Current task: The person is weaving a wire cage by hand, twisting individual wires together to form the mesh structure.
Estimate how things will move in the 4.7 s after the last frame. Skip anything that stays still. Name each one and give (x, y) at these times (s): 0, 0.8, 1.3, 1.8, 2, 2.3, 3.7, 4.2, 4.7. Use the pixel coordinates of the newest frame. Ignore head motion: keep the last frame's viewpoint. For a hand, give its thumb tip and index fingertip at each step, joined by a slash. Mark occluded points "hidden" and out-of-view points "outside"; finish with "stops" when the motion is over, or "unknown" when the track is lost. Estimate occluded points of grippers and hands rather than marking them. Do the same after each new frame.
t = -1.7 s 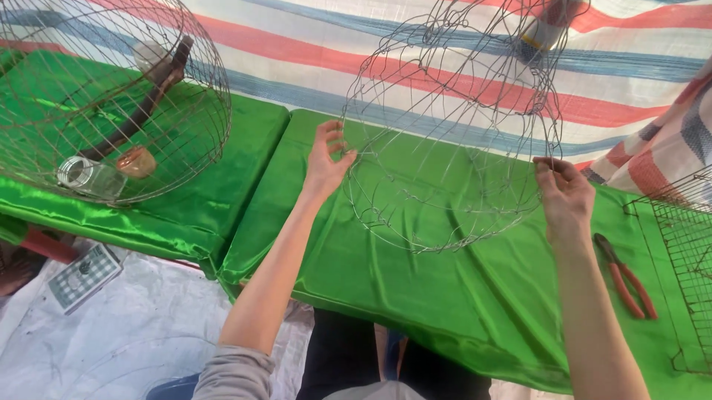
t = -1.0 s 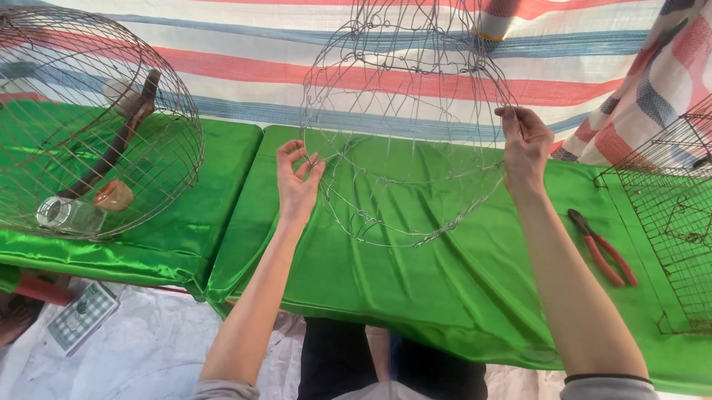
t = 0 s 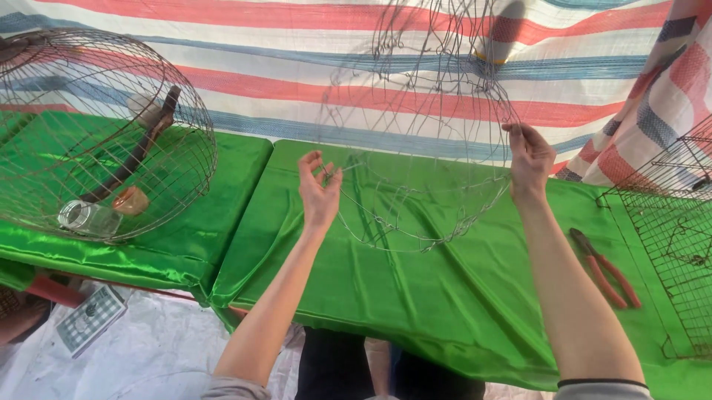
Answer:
unfinished silver wire cage: (418, 122) (415, 140) (417, 137) (417, 132) (416, 129) (418, 125) (415, 108) (412, 116) (411, 129)
left hand: (339, 171)/(319, 149) (358, 256)/(358, 245) (373, 263)/(372, 249) (370, 246)/(375, 245) (371, 244)/(376, 241) (362, 258)/(363, 250) (363, 220)/(365, 215) (361, 226)/(363, 221) (364, 246)/(367, 241)
right hand: (516, 125)/(508, 121) (398, 271)/(391, 258) (384, 255)/(385, 247) (381, 253)/(384, 248) (382, 252)/(382, 239) (383, 248)/(380, 238) (485, 229)/(487, 212) (501, 195)/(505, 179) (487, 201)/(496, 195)

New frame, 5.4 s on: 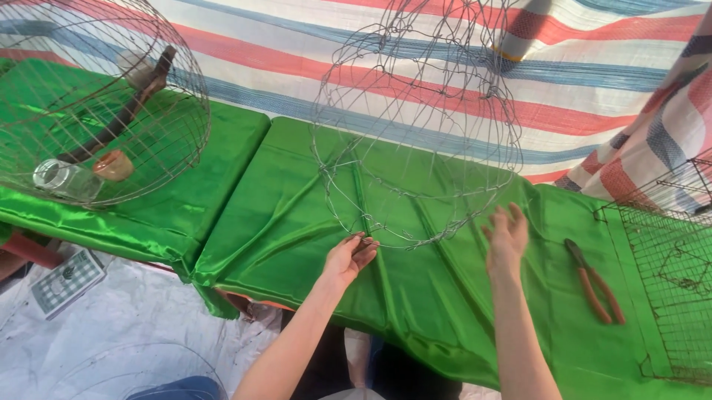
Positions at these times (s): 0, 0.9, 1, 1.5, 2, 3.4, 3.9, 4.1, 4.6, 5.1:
left hand: (357, 238)/(361, 235) (362, 241)/(364, 236) (363, 241)/(365, 236) (367, 243)/(368, 237) (372, 246)/(372, 241) stops
right hand: (496, 213)/(508, 207) (362, 236)/(363, 235) (362, 236)/(363, 235) (365, 236)/(364, 240) (375, 239)/(363, 238) (369, 245)/(375, 237) (376, 254)/(374, 238) (417, 300)/(411, 272) (576, 284)/(608, 286) (596, 279)/(605, 290)

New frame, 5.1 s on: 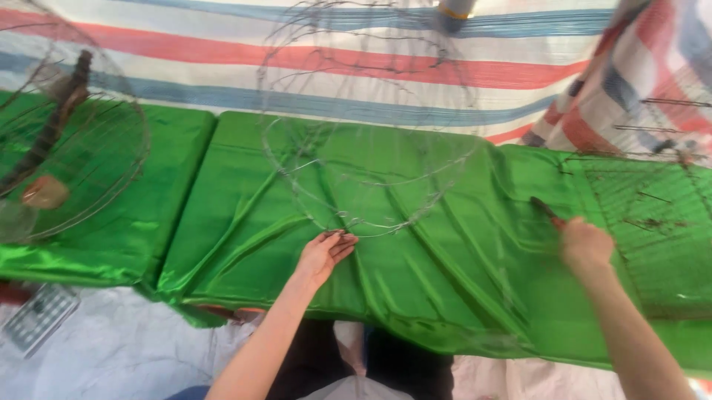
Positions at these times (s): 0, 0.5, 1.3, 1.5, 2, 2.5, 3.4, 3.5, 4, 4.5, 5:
red-handled pliers: (555, 220) (390, 290) (359, 267) (361, 265) (357, 265) (345, 262) (364, 264) (364, 261) (361, 260) (362, 251) (365, 247)
right hand: (564, 234)/(573, 244) (394, 297)/(398, 309) (358, 273)/(361, 278) (358, 269)/(362, 277) (357, 263)/(359, 278) (349, 263)/(341, 277) (369, 269)/(368, 278) (369, 266)/(367, 275) (366, 269)/(366, 276) (368, 263)/(373, 266) (379, 259)/(388, 254)

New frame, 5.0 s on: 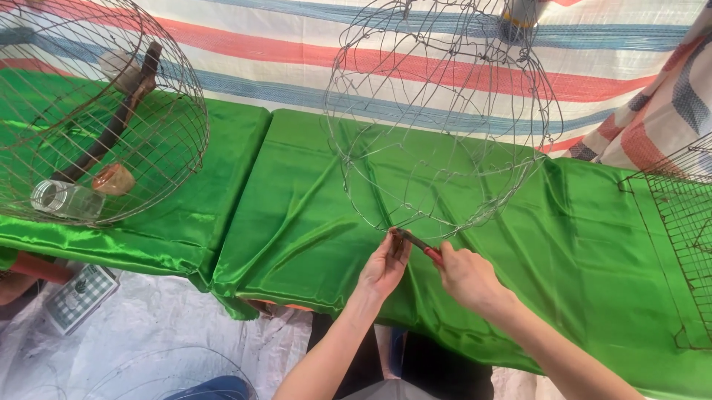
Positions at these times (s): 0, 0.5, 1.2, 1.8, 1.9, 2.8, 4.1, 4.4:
red-handled pliers: (432, 253) (519, 283) (613, 239) (616, 245) stops
right hand: (439, 265)/(446, 261) (517, 289)/(520, 287) (605, 251)/(623, 245) (427, 237)/(412, 226) (423, 230)/(411, 222) (399, 237)/(399, 236) stops

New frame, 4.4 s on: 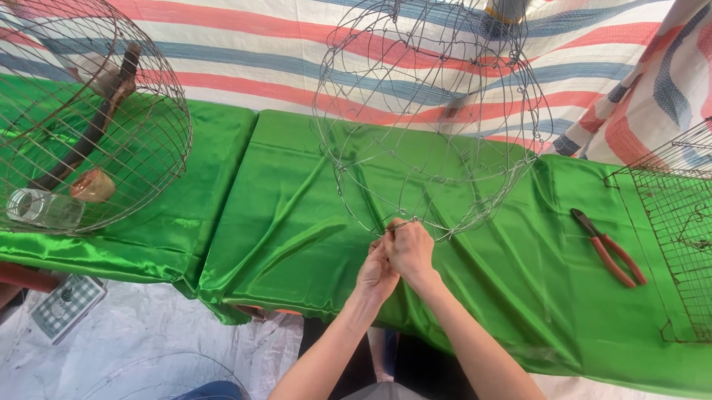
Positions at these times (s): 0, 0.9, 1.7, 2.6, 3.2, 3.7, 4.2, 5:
left hand: (388, 236)/(383, 241) (388, 236)/(388, 236) (393, 227)/(393, 223) (393, 238)/(394, 243) (387, 244)/(379, 235) (395, 245)/(395, 244) (397, 242)/(397, 240) (405, 245)/(396, 243)
right hand: (387, 236)/(390, 237) (391, 235)/(392, 230) (408, 228)/(397, 222) (399, 233)/(391, 232) (401, 241)/(397, 242) stops

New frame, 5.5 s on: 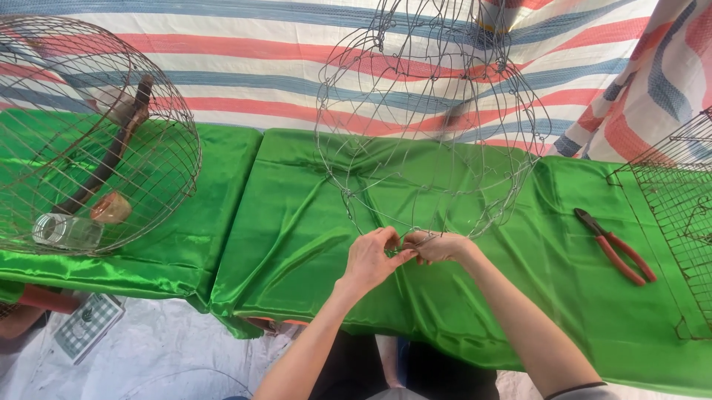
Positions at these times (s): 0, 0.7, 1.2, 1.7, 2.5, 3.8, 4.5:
left hand: (412, 253)/(397, 250) (414, 251)/(406, 252) (422, 255)/(413, 251) (419, 254)/(419, 251) (411, 251)/(415, 251) (412, 253)/(408, 245) (415, 251)/(411, 242)
right hand: (403, 246)/(400, 250) (415, 246)/(408, 249) (431, 251)/(420, 252) (433, 263)/(426, 255) (429, 246)/(417, 251) (427, 251)/(415, 251) (418, 256)/(414, 253)

